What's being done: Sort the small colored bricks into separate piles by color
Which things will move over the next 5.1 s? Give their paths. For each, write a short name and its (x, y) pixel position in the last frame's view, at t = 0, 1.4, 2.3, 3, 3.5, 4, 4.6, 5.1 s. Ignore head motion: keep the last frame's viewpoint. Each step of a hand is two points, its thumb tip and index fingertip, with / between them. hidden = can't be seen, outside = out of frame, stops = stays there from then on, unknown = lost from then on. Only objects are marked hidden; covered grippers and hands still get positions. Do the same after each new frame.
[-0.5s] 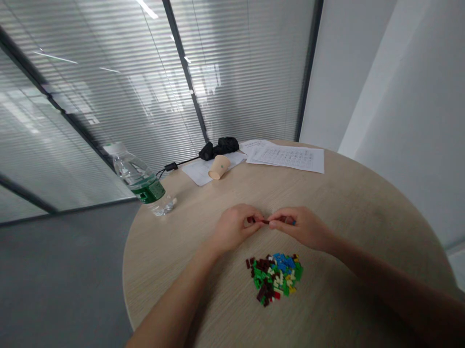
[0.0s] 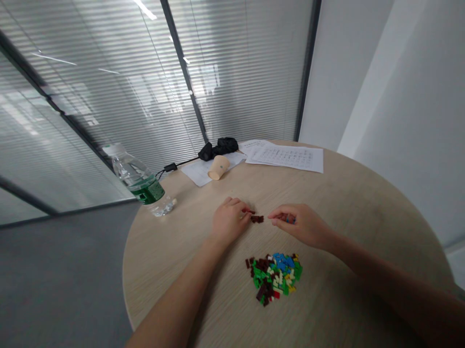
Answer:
small white brick: (270, 257) (269, 258) (274, 214) (274, 215) hidden hidden hidden hidden
small brown brick: hidden hidden (269, 254) (267, 254) (266, 228) (266, 228) (253, 216) hidden
small blue brick: hidden hidden hidden hidden (275, 256) (275, 256) (275, 254) (288, 213)
left hand: (250, 213)/(250, 214) (245, 210)/(251, 208) (249, 220)/(256, 222) (251, 244)/(257, 248) (265, 232)/(262, 237) (265, 228)/(263, 234) (251, 217)/(251, 218) (250, 216)/(251, 217)
right hand: (273, 221)/(269, 222) (269, 260)/(267, 263) (277, 214)/(274, 215) (268, 254)/(266, 259) (269, 230)/(266, 231) (270, 228)/(268, 228) (278, 253)/(275, 257) (289, 214)/(289, 218)

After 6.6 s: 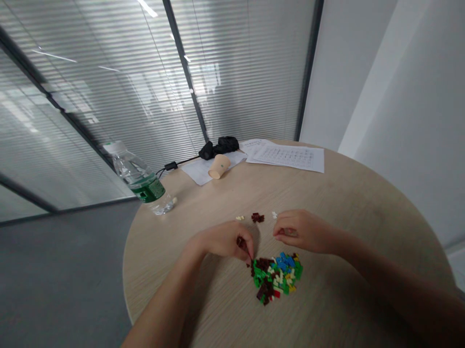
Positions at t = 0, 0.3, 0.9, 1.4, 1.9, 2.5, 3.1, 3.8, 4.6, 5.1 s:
small brown brick: (252, 259) (252, 254) (255, 214) (257, 215) hidden hidden hidden hidden hidden hidden
small blue brick: hidden hidden hidden (281, 264) (274, 233) (291, 211) (292, 216) hidden hidden hidden
left hand: (250, 262)/(256, 266) (248, 253)/(254, 258) (253, 211)/(254, 213) (254, 213)/(255, 215) (243, 202)/(245, 205) (250, 219)/(249, 221) (234, 226)/(231, 224) (235, 225)/(235, 226) (233, 233)/(231, 234) (235, 222)/(232, 225)
right hand: (276, 235)/(278, 240) (275, 236)/(277, 241) (279, 250)/(275, 254) (284, 272)/(281, 266) (275, 235)/(275, 235) (295, 214)/(294, 216) (293, 219)/(291, 213) (289, 222)/(287, 221) (287, 224)/(287, 222) (298, 269)/(290, 261)

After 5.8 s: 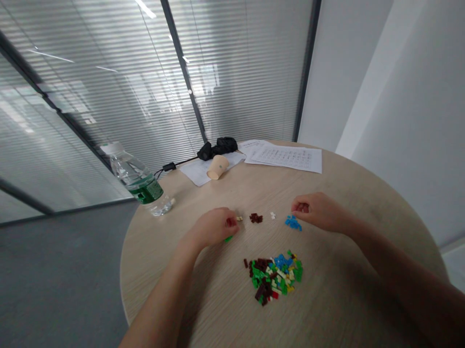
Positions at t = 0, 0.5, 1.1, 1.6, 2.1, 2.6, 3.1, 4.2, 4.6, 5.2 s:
small brown brick: hidden hidden (264, 261) (255, 216) (255, 217) hidden hidden hidden hidden hidden
small blue brick: hidden hidden hidden hidden hidden (280, 256) (278, 253) (270, 228) stops
left hand: (235, 227)/(232, 230) (240, 231)/(241, 234) (259, 260)/(265, 262) (251, 222)/(253, 223) (253, 217)/(254, 218) (248, 212)/(248, 212) (262, 225)/(269, 219) (247, 217)/(254, 217) (241, 218)/(248, 217) (247, 216)/(254, 216)
right hand: (294, 214)/(295, 217) (294, 219)/(295, 223) (278, 230)/(279, 234) (277, 232)/(278, 236) (279, 242)/(278, 245) (285, 253)/(278, 258) (283, 252)/(279, 255) (272, 227)/(268, 229) stops

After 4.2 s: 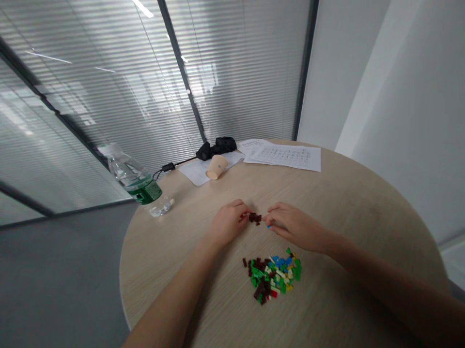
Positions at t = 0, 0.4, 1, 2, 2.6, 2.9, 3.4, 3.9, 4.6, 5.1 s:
small blue brick: (270, 227) (268, 226) (268, 225) (289, 217) hidden hidden hidden hidden hidden hidden
small green brick: (288, 250) (288, 250) (288, 250) (288, 250) (288, 250) (288, 250) (288, 250) (288, 250) (282, 222) (265, 227)
left hand: (246, 217)/(253, 217) (240, 218)/(248, 216) (246, 216)/(253, 215) (252, 221)/(254, 216) (245, 219)/(252, 217) (240, 215)/(244, 217) (240, 220)/(242, 223) (237, 216)/(240, 218) (236, 210)/(239, 211) (267, 231)/(265, 227)
right hand: (271, 226)/(267, 228) (269, 226)/(265, 227) (271, 225)/(267, 226) (295, 214)/(296, 218) (294, 220)/(292, 218) (279, 223)/(280, 228) (278, 227)/(279, 231) (285, 243)/(285, 247) (282, 223)/(284, 226) (264, 227)/(266, 227)

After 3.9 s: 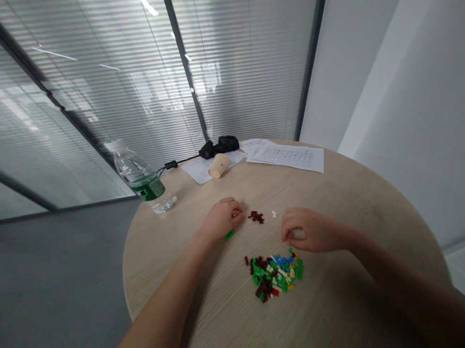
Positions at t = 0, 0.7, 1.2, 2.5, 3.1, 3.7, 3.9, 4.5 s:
small green brick: (291, 249) (284, 222) (267, 226) (229, 232) hidden hidden hidden hidden
small cream brick: hidden hidden hidden hidden (282, 275) (274, 228) (273, 221) (258, 215)
left hand: (239, 215)/(242, 217) (238, 209)/(241, 209) (270, 230)/(267, 226) (228, 224)/(232, 228) (249, 232)/(252, 236) (256, 213)/(258, 216) (263, 218)/(264, 223) (254, 214)/(252, 221)
right hand: (287, 242)/(286, 246) (284, 222)/(286, 225) (267, 226)/(268, 226) (271, 254)/(268, 256) (286, 286)/(280, 271) (274, 236)/(276, 230) (273, 225)/(275, 222) (271, 223)/(271, 219)

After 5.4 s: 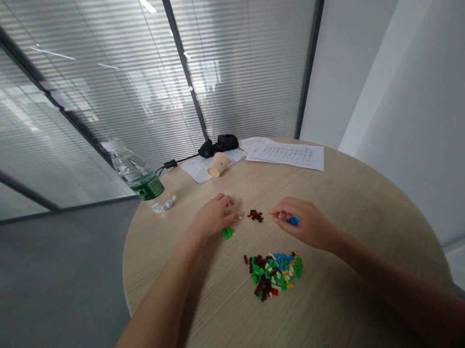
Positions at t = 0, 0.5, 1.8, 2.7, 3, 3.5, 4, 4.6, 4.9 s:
left hand: (239, 214)/(234, 209) (238, 216)/(239, 219) (234, 215)/(237, 217) (235, 217)/(241, 215) (235, 217)/(239, 218) (236, 211)/(237, 210) (239, 212)/(240, 213) (250, 220)/(253, 224) (251, 222)/(254, 226)
right hand: (275, 218)/(272, 219) (274, 224)/(270, 226) (276, 217)/(276, 220) (272, 227)/(272, 231) (271, 255)/(271, 258) (272, 255)/(271, 259) (273, 253)/(273, 255) (273, 245)/(272, 249) (272, 253)/(270, 257)

